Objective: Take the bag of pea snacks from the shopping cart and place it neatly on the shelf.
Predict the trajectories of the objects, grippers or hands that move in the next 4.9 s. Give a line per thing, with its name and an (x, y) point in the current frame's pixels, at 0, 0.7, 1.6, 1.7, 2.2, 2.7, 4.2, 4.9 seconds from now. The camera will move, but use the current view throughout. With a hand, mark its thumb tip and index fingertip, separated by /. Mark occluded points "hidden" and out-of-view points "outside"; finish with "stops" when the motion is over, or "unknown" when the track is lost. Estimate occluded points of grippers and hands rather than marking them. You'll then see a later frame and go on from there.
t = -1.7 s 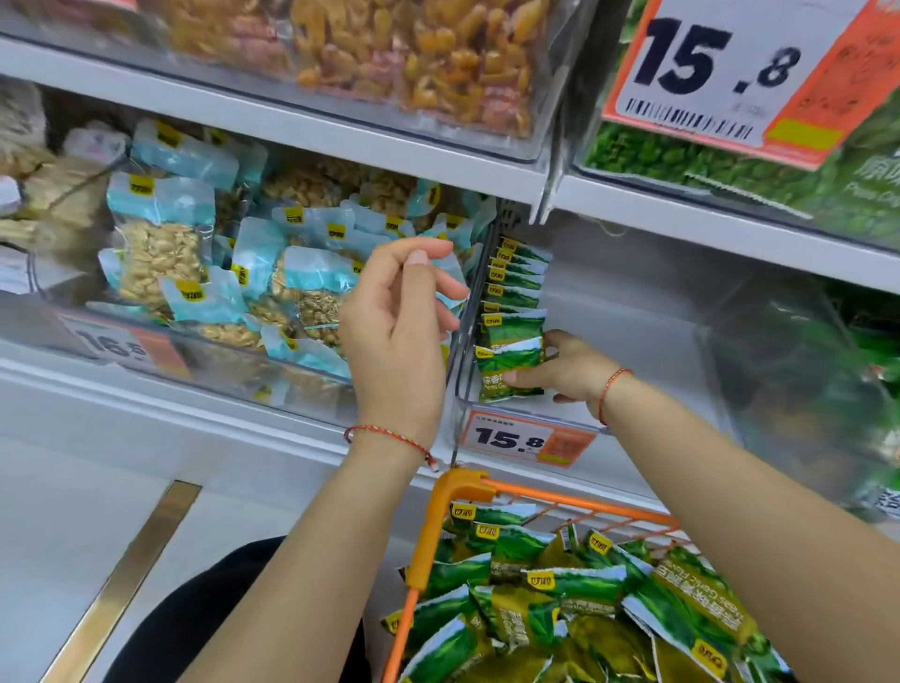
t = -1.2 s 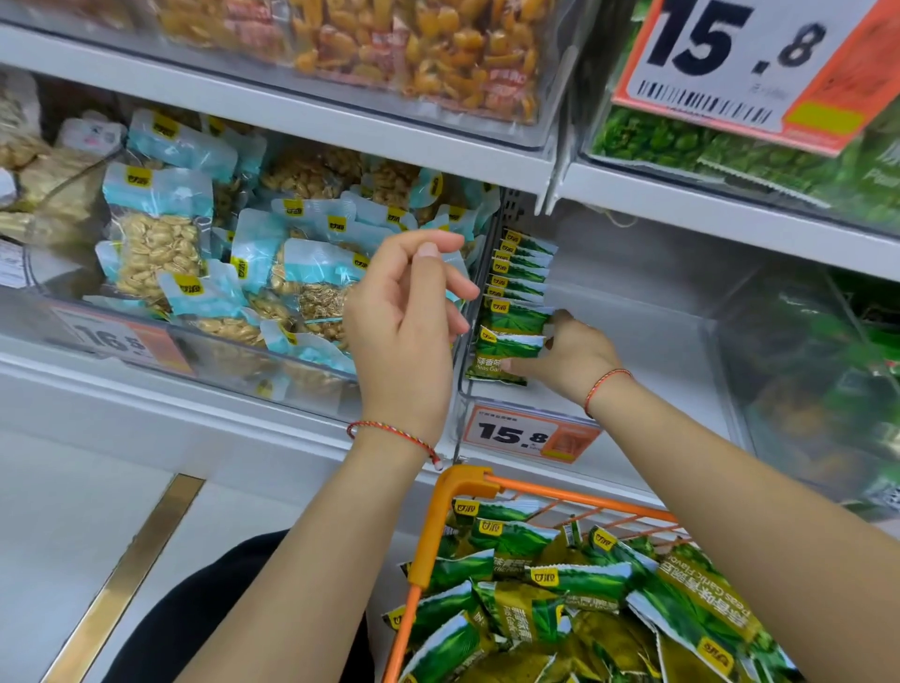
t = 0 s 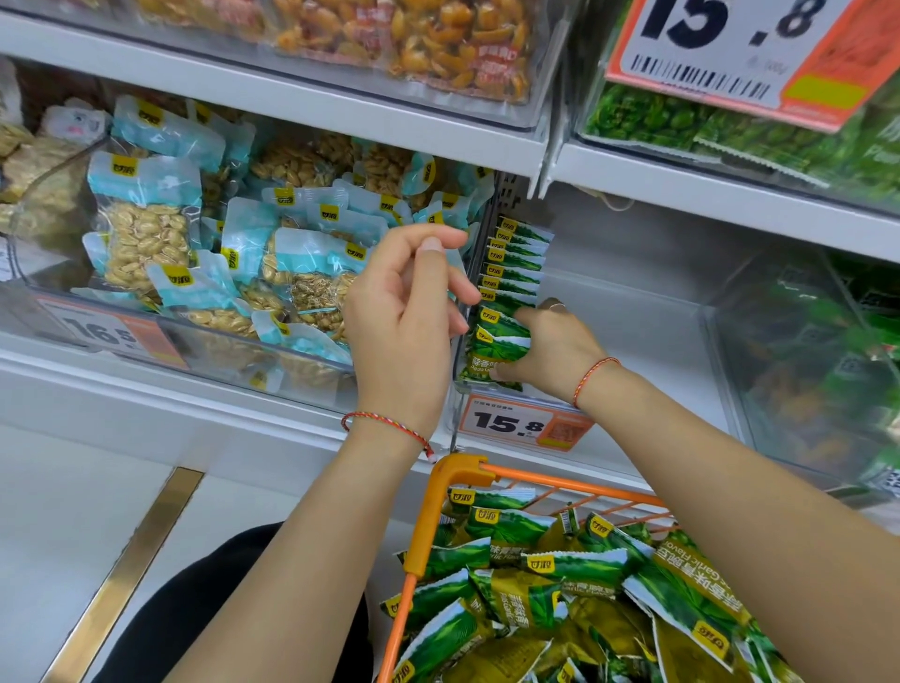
green pea snack packet: hidden hidden hidden hidden (724, 613) outside outside (866, 635)
green pea snack packet: hidden hidden hidden hidden hidden hidden (725, 676) (843, 648)
left hand: (424, 237)/(465, 240) (431, 247)/(463, 239) (582, 381)/(615, 389) (631, 480)/(643, 476) (713, 568)/(722, 572) (799, 676)/(711, 553) outside/(745, 633) (842, 579)/(797, 566)
right hand: (486, 370)/(508, 324) (482, 353)/(528, 324) (652, 332)/(658, 343) (716, 382)/(712, 399) (773, 661)/(767, 571) outside outside (899, 603)/(831, 557)

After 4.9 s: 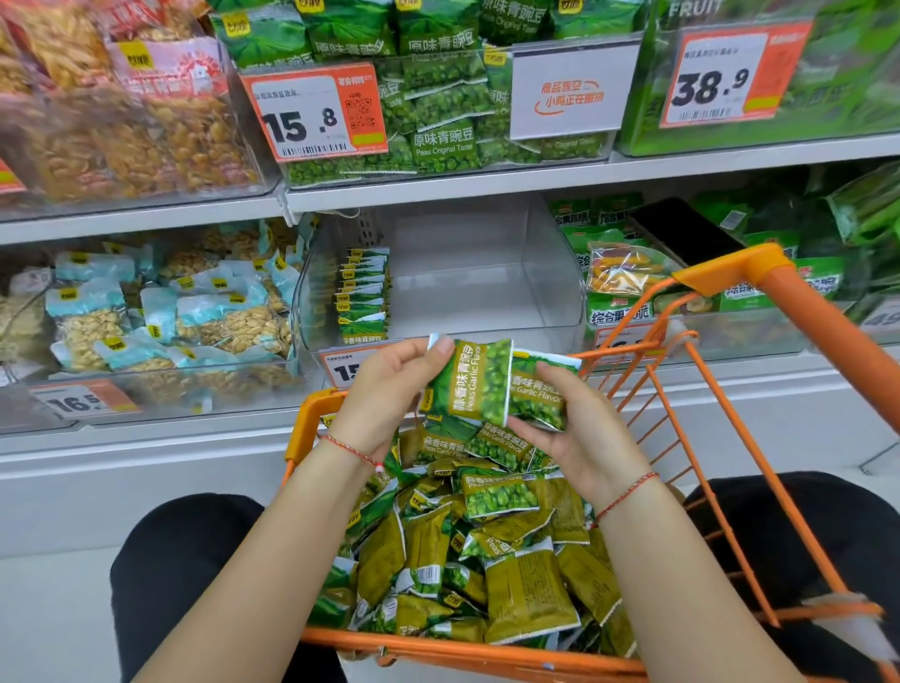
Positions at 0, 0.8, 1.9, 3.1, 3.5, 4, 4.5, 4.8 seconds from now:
green pea snack packet: (539, 390) (487, 393) (377, 334) (351, 332) stops
green pea snack packet: (471, 380) (482, 401) (374, 345) (354, 343) stops
left hand: (451, 345)/(463, 358) (425, 309)/(439, 326) (264, 264)/(283, 269) (270, 272)/(287, 280) (262, 271)/(284, 288) (322, 305)/(335, 327) (399, 419)/(407, 416) (405, 445)/(401, 435)
right hand: (531, 361)/(524, 361) (473, 388)/(482, 379) (386, 360)/(374, 343) (369, 315)/(385, 308) (361, 315)/(381, 337) (374, 337)/(395, 349) (450, 417)/(459, 397) (440, 428)/(441, 425)

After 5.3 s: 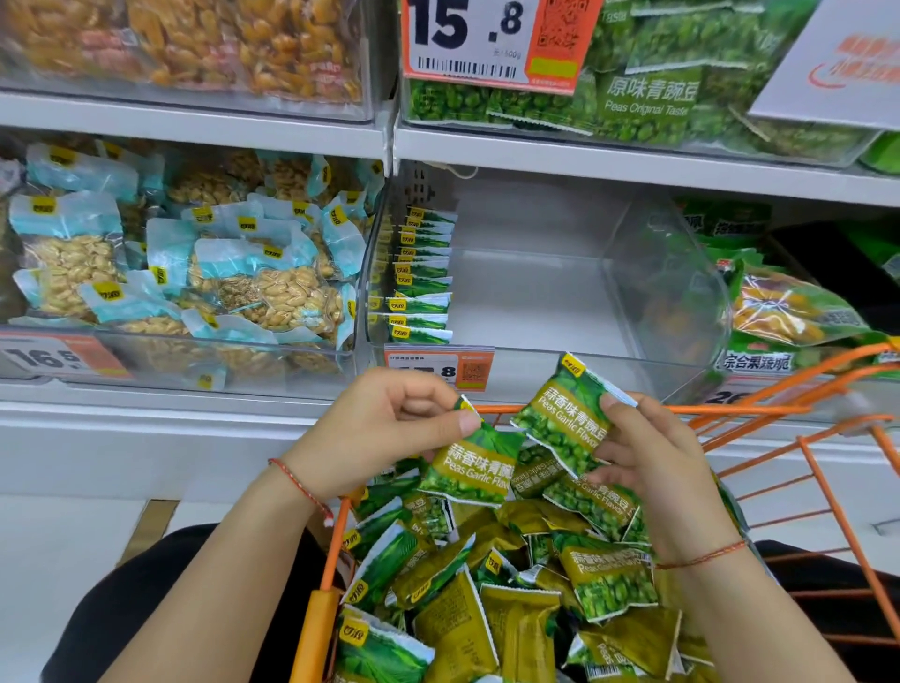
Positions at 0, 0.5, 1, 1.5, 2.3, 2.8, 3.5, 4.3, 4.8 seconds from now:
green pea snack packet: (471, 459) (500, 437) (510, 295) (409, 319) (405, 327) (405, 327) (417, 336) (404, 333) (411, 340)
green pea snack packet: (571, 414) (524, 406) (522, 284) (413, 306) (448, 254) (492, 327) stops
left hand: (476, 423)/(466, 436) (489, 402)/(484, 402) (324, 262)/(351, 276) (304, 231)/(329, 252) (304, 229)/(332, 248) (333, 245)/(349, 272) (331, 246)/(346, 272) (332, 247)/(348, 273) (342, 246)/(354, 274)
right hand: (599, 395)/(598, 408) (559, 400)/(547, 427) (509, 305)/(516, 272) (422, 328)/(422, 320) (478, 250)/(480, 247) (434, 296)/(438, 307) (438, 343)/(450, 341) (409, 339)/(417, 325) (400, 344)/(430, 343)

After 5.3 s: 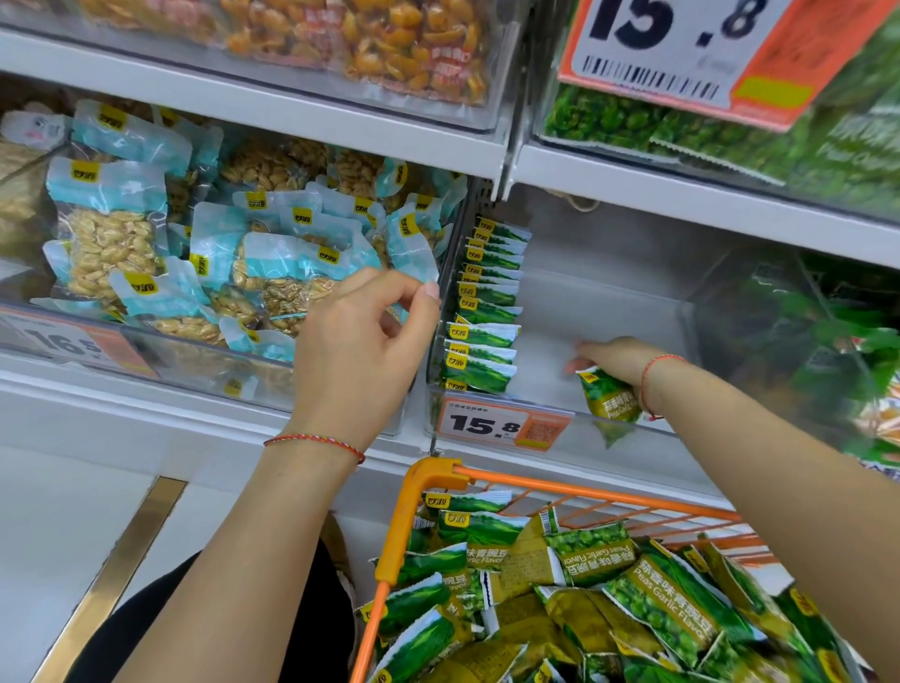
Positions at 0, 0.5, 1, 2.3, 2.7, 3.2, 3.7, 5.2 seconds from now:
green pea snack packet: (610, 401) (602, 423) (569, 428) (569, 436) stops
green pea snack packet: hidden hidden hidden outside outside outside (832, 678) outside
green pea snack packet: hidden hidden hidden hidden hidden outside (794, 676) (822, 676)
left hand: (427, 280)/(428, 310) (426, 282)/(428, 310) (424, 281)/(425, 311) outside/(745, 637) outside outside/(674, 682) (794, 644)/(784, 600) outside
right hand: (570, 339)/(566, 373) (616, 443)/(585, 427) (543, 383)/(525, 422) outside outside/(778, 646) outside outside/(855, 626) outside/(821, 624)

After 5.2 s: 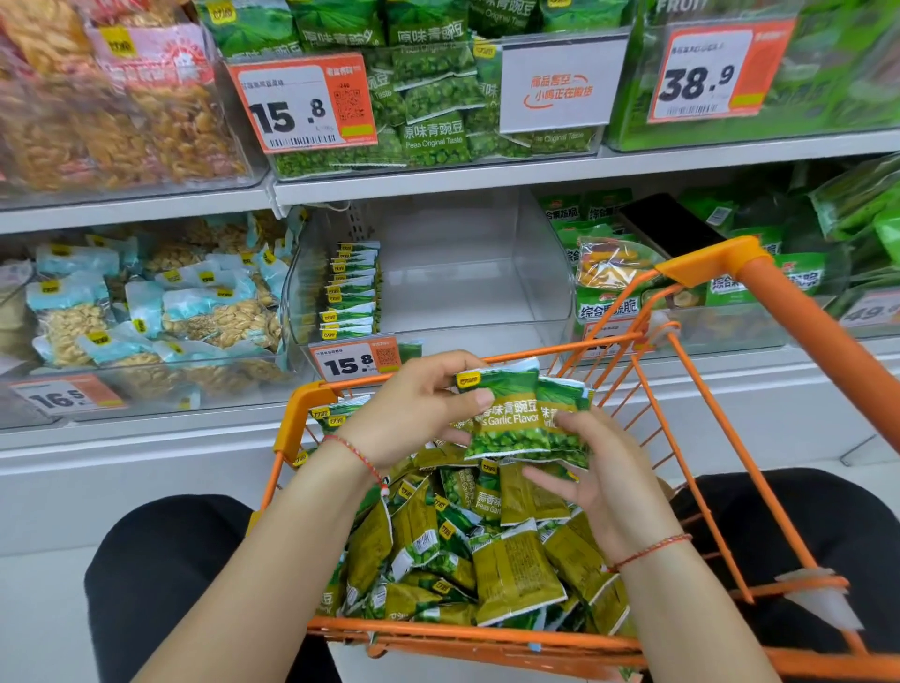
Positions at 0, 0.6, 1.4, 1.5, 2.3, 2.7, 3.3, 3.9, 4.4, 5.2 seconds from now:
green pea snack packet: (558, 420) (509, 362) (418, 274) (409, 264) (405, 257) (408, 257) (404, 249) (396, 246) stops
green pea snack packet: (543, 417) (502, 363) (414, 276) (404, 267) (403, 262) (403, 262) (402, 256) (395, 253) stops
green pea snack packet: (502, 411) (495, 366) (413, 280) (404, 270) (403, 270) (403, 269) (404, 265) (398, 265) stops
left hand: (494, 393)/(500, 377) (488, 351)/(463, 329) (300, 284)/(307, 278) (302, 284)/(309, 276) (304, 276)/(314, 266) (306, 279)/(319, 273) (309, 287)/(321, 281) (310, 289)/(323, 282) (313, 291)/(324, 283) (305, 307)/(324, 303)
right hand: (547, 411)/(558, 399) (491, 366)/(533, 350) (405, 277)/(417, 272) (397, 278)/(409, 269) (386, 277)/(416, 255) (389, 266)/(410, 256) (405, 276)/(415, 249) (397, 273)/(408, 275) (401, 279)/(409, 281) (436, 265)/(435, 254)

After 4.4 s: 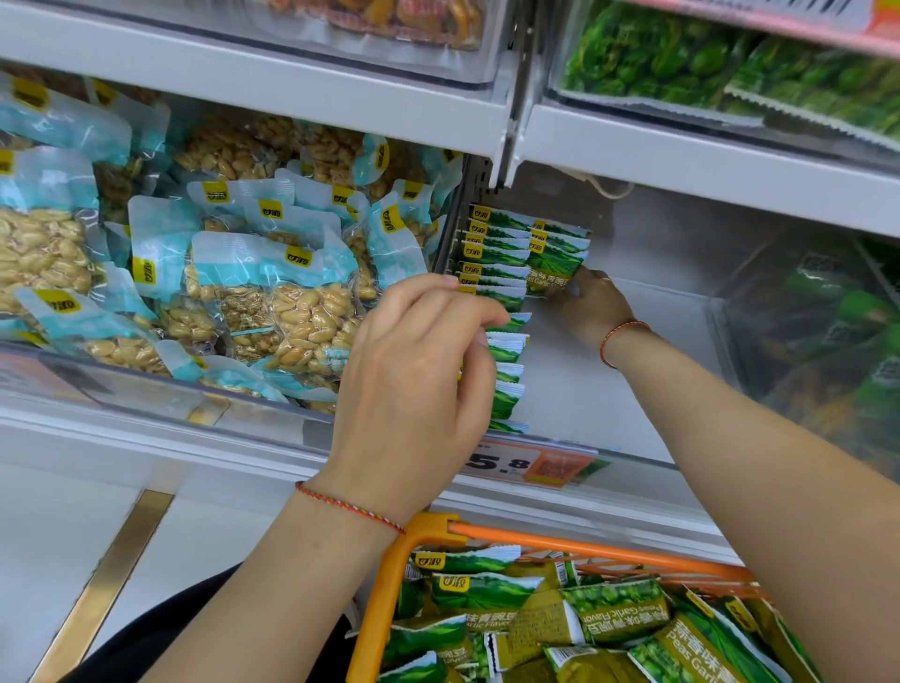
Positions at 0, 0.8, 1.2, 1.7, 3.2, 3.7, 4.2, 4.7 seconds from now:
green pea snack packet: hidden hidden outside outside outside outside outside (863, 657)
green pea snack packet: hidden hidden hidden hidden outside (739, 610) outside (841, 660)
left hand: (474, 329)/(495, 317) (511, 433)/(536, 413) outside/(666, 675) (670, 640)/(688, 658) outside (745, 662)/(726, 601) outside/(724, 643) outside
right hand: (548, 286)/(552, 288) (735, 358)/(722, 326) (841, 622)/(842, 577) outside outside/(729, 578) outside/(776, 603) outside/(705, 592) (858, 659)/(815, 622)

